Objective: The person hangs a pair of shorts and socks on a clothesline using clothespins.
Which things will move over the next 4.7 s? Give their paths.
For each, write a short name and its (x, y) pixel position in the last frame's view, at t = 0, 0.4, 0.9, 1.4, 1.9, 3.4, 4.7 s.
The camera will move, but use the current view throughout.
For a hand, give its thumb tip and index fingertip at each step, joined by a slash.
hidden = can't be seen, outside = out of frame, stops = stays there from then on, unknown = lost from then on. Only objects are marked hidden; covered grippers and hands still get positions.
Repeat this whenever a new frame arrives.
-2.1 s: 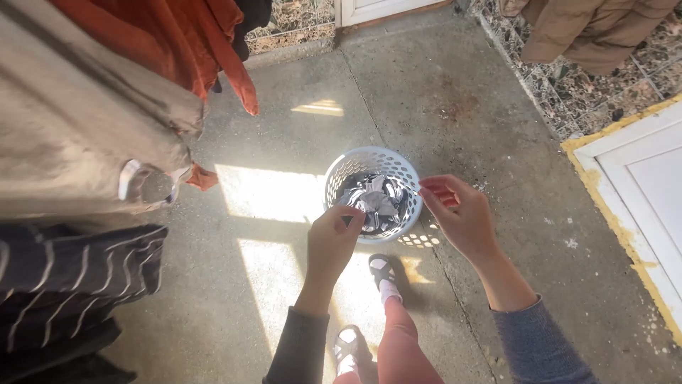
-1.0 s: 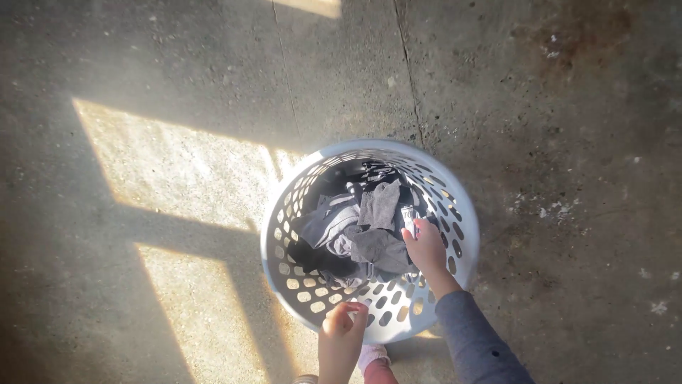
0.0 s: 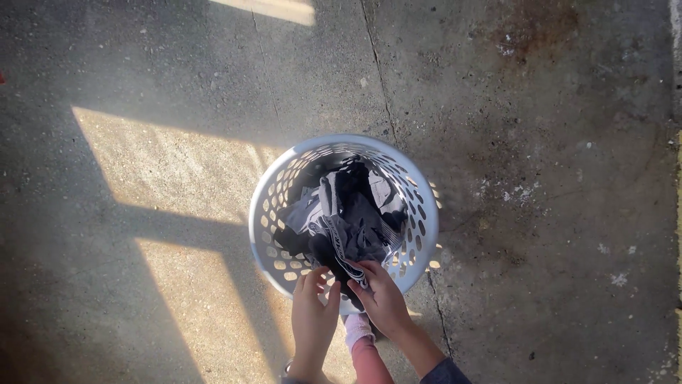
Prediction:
grey boxer shorts with IMPAR waistband: (357, 237) (380, 268) (377, 298) outside hidden hidden hidden
left hand: (337, 284)/(330, 270) (357, 311)/(368, 290) (321, 348)/(331, 334) outside unknown
right hand: (351, 280)/(347, 262) (380, 321)/(368, 302) (424, 343)/(414, 321) outside unknown

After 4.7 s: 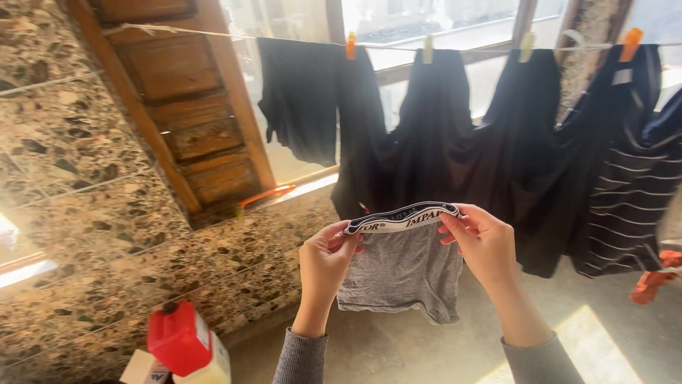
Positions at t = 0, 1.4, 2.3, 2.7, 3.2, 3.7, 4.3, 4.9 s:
grey boxer shorts with IMPAR waistband: (401, 267) (264, 128) (239, 36) (239, 61) stops
left hand: (355, 236)/(354, 224) (219, 82)/(217, 75) outside (226, 23)/(219, 8) (236, 23)/(233, 15) (260, 32)/(259, 25) (299, 65)/(301, 59) (353, 128)/(359, 124)
right hand: (445, 217)/(444, 209) (281, 81)/(280, 81) outside (258, 10)/(267, 4) (255, 15)/(260, 11) (269, 19)/(273, 14) (318, 53)/(321, 49) (378, 116)/(381, 113)

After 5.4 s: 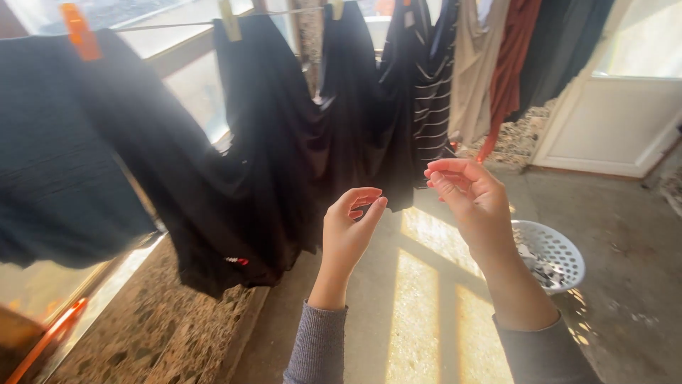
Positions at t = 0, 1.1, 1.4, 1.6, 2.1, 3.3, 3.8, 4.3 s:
grey boxer shorts with cotex waistband: hidden hidden hidden hidden hidden hidden (510, 258) (504, 291)
left hand: (384, 199)/(380, 189) (504, 189)/(502, 186) (552, 185)/(547, 181) (577, 182)/(572, 179) (587, 185)/(581, 184) (529, 219)/(531, 223) (512, 274)/(512, 271) (497, 295)/(499, 281)
right hand: (434, 173)/(431, 167) (573, 195)/(573, 193) (618, 185)/(617, 182) (641, 182)/(639, 180) (641, 183)/(637, 182) (561, 223)/(556, 224) (524, 300)/(522, 304) (503, 326)/(515, 338)

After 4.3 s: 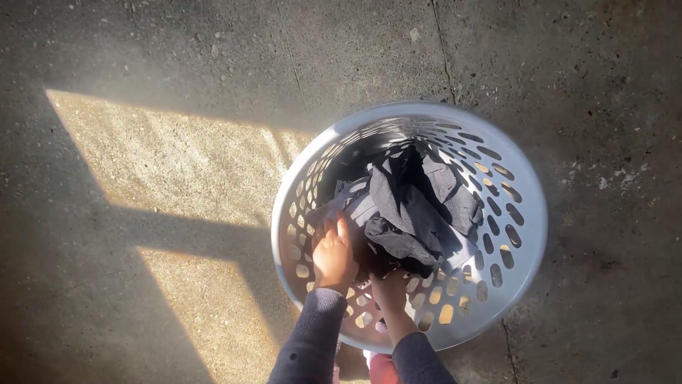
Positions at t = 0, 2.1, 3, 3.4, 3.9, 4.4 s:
grey boxer shorts with cotex waistband: (357, 224) outside hidden hidden hidden hidden
left hand: (344, 252)/(341, 218) outside unknown
right hand: (372, 273)/(393, 272) outside unknown

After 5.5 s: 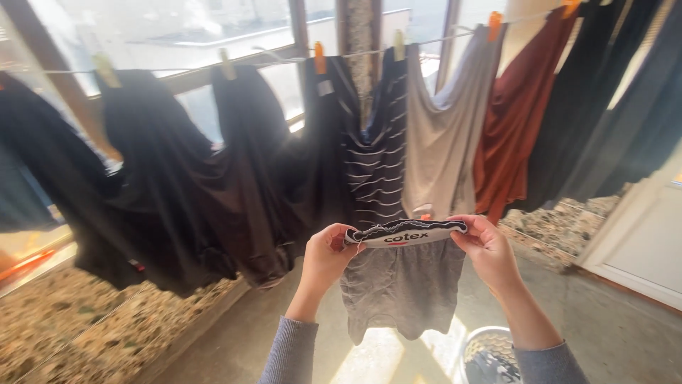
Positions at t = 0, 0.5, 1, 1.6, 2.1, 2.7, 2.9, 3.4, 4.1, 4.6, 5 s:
grey boxer shorts with cotex waistband: (403, 279) (253, 317) outside outside outside outside outside outside outside outside outside
left hand: (362, 251)/(357, 233) (211, 291)/(207, 272) outside/(2, 327) outside outside outside outside outside outside outside outside
right hand: (449, 235)/(448, 218) (316, 249)/(313, 232) (151, 277)/(144, 259) outside outside outside outside outside outside outside outside

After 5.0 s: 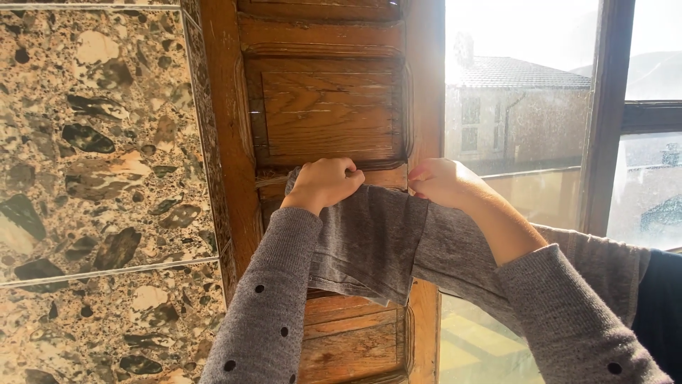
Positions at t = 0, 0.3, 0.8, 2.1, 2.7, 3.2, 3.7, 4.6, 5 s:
left hand: (363, 176)/(355, 172) (361, 171)/(356, 162) (386, 209)/(379, 197) outside unknown
right hand: (416, 186)/(409, 175) (419, 178)/(411, 166) (476, 191)/(471, 181) unknown

